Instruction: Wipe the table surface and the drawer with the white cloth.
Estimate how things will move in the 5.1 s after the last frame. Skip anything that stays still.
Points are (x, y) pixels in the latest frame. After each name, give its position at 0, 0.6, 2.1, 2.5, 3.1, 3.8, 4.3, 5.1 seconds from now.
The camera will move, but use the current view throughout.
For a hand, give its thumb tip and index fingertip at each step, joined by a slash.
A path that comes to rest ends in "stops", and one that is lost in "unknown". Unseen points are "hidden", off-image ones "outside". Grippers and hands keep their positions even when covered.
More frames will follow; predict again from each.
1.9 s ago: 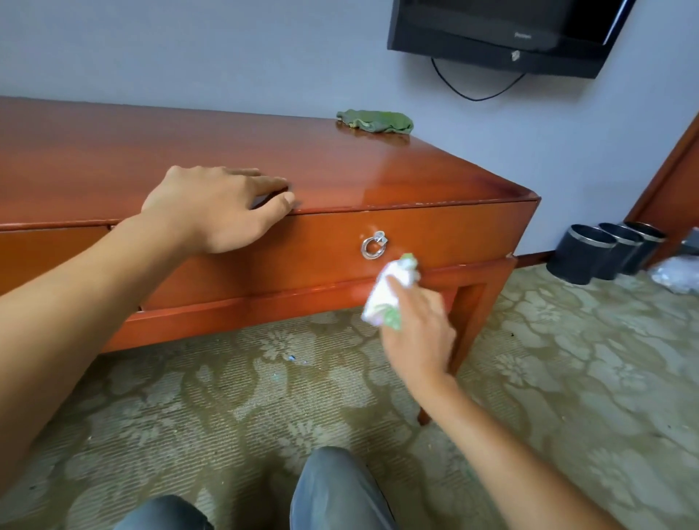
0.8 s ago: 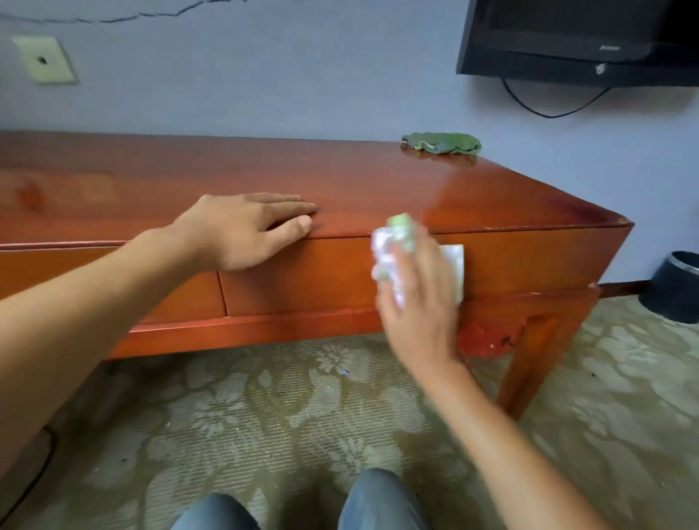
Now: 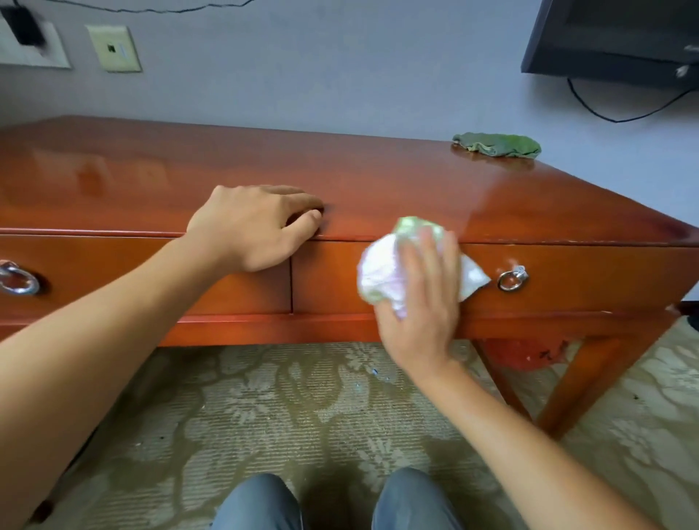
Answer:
white patterned cloth: (408, 268) (388, 318) (247, 265) (140, 262) (113, 264) (9, 269) (185, 263) outside
left hand: (319, 205)/(325, 194) (313, 204)/(323, 195) (306, 291)/(280, 246) (190, 282)/(146, 236) (166, 284)/(129, 242) (30, 314)/(19, 266) (210, 291)/(205, 251) outside
right hand: (392, 285)/(402, 242) (388, 335)/(369, 303) (261, 204)/(280, 192) (262, 201)/(280, 188) (262, 200)/(277, 188) (261, 202)/(276, 189) (260, 200)/(273, 195) outside

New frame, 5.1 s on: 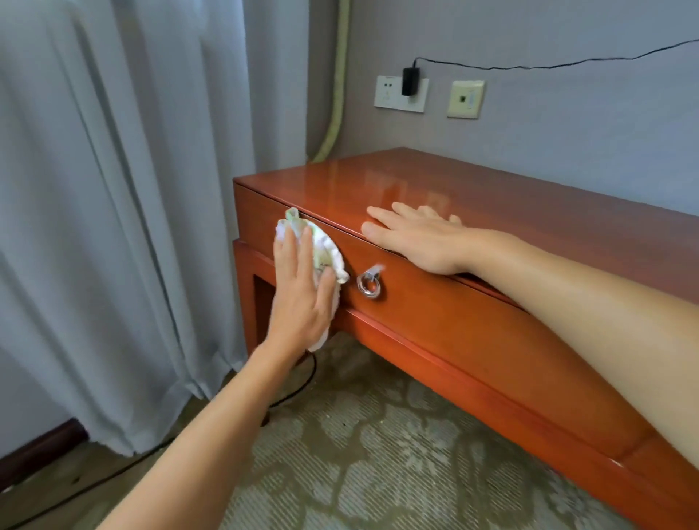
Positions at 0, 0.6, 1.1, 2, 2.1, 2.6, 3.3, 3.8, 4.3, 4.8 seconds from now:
white patterned cloth: (317, 260) (275, 235) (333, 247) (636, 492) outside (501, 406) (360, 329) (249, 284) (251, 291) (250, 304)
left hand: (325, 259)/(301, 221) (274, 217)/(259, 199) (340, 263)/(318, 222) outside/(677, 511) outside (515, 433)/(558, 421) (367, 342)/(380, 313) (246, 260)/(232, 245) (258, 291)/(233, 267) (262, 303)/(233, 277)
right hand: (363, 224)/(368, 206) (363, 225)/(368, 205) (361, 226)/(368, 205) (468, 260)/(467, 241) (518, 261)/(521, 244) (521, 269)/(519, 255) (368, 207)/(375, 192) (250, 170)/(265, 170) (236, 218)/(224, 193) (242, 290)/(225, 246)

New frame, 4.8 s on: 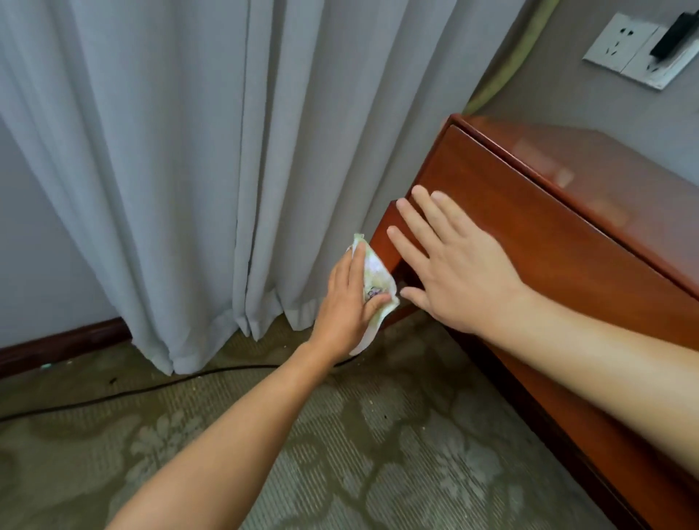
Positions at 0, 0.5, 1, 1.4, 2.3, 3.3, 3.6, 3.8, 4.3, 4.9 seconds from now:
white patterned cloth: (374, 286) (367, 296) (371, 290) (315, 386) (319, 372) (407, 317) (387, 307) (383, 311) (370, 332) (367, 327)
left hand: (391, 292)/(360, 243) (380, 304)/(350, 262) (387, 304)/(353, 261) (327, 382)/(310, 358) (335, 375)/(319, 357) (353, 322)/(368, 270) (339, 316)/(367, 269) (340, 320)/(364, 273) (320, 361)/(343, 318) (324, 399)/(340, 365)
right hand: (395, 280)/(391, 210) (412, 276)/(385, 218) (415, 271)/(387, 215) (416, 277)/(388, 216) (417, 269)/(392, 215) (418, 299)/(421, 297) (376, 304)/(387, 295) (383, 301)/(384, 295) (363, 334)/(384, 315) (363, 341)/(369, 319)

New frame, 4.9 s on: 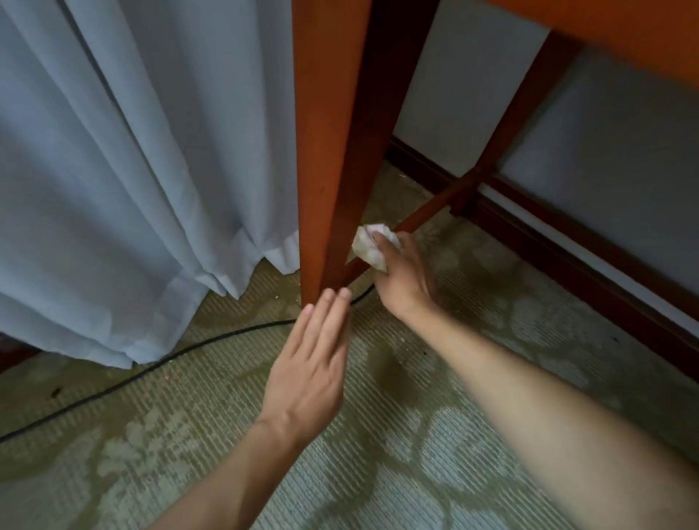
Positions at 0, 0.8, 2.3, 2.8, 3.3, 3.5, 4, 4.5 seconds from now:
white patterned cloth: (372, 245) (372, 248) (425, 227) (376, 309) (363, 309) (351, 247) (259, 162) outside
left hand: (326, 363)/(339, 308) (379, 309)/(361, 267) (392, 287)/(367, 241) (355, 364)/(353, 303) (310, 288)/(300, 221) (314, 295)/(312, 219) (280, 148)/(263, 87) unknown
right hand: (371, 267)/(373, 234) (394, 267)/(372, 233) (408, 220)/(410, 207) (358, 266)/(351, 263) (365, 241)/(347, 240) (351, 248)/(342, 207) (249, 267)/(198, 182) unknown

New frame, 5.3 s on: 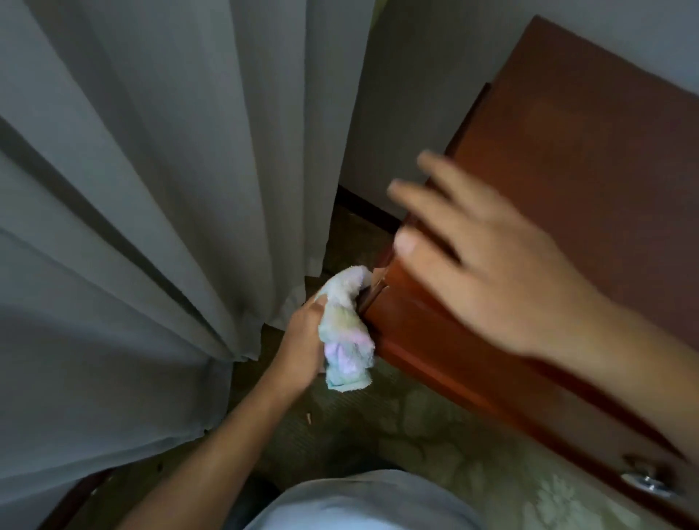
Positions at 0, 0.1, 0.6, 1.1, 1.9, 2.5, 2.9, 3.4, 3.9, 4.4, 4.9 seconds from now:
white patterned cloth: (345, 328) (334, 344) (331, 342) (324, 381) (319, 372) (324, 352) (323, 344) (358, 300) (383, 247) (435, 159) (454, 136)
left hand: (329, 304)/(346, 304) (318, 319)/(330, 326) (330, 323)/(344, 299) (327, 344)/(333, 355) (333, 340)/(331, 357) (336, 325)/(335, 335) (330, 333)/(340, 328) (368, 307)/(385, 256) (376, 251)/(393, 214) (430, 158)/(444, 143) (451, 129)/(454, 125)
right hand: (389, 236)/(389, 178) (385, 202)/(417, 149) (393, 204)/(411, 172) (392, 207)/(407, 183) (396, 211)/(404, 192) (398, 211)/(405, 195) (398, 212)/(405, 195) (441, 182)/(492, 157) (447, 183)/(485, 150) (465, 173)/(480, 147) (490, 105)/(520, 87)

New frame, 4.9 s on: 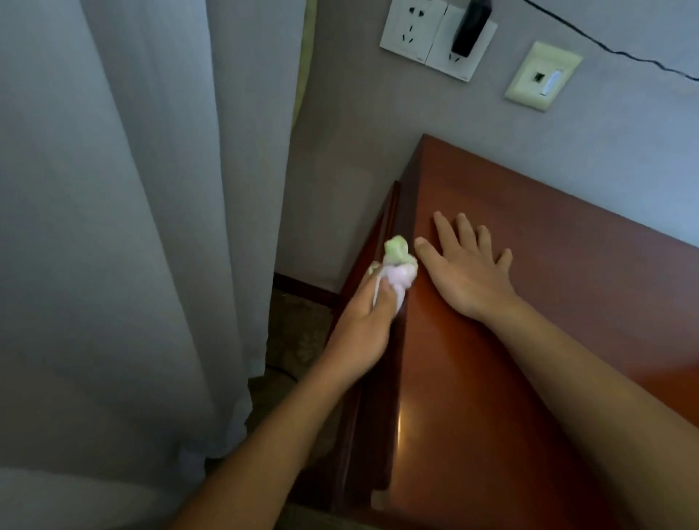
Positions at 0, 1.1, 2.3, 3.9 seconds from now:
white patterned cloth: (395, 271) (406, 219) (405, 196) (362, 238)
left hand: (394, 273)/(390, 254) (406, 228)/(408, 201) (404, 204)/(404, 187) (366, 234)/(368, 242)
right hand: (419, 237)/(436, 211) (430, 201)/(427, 176) (426, 193)/(427, 173) (386, 169)/(403, 140)

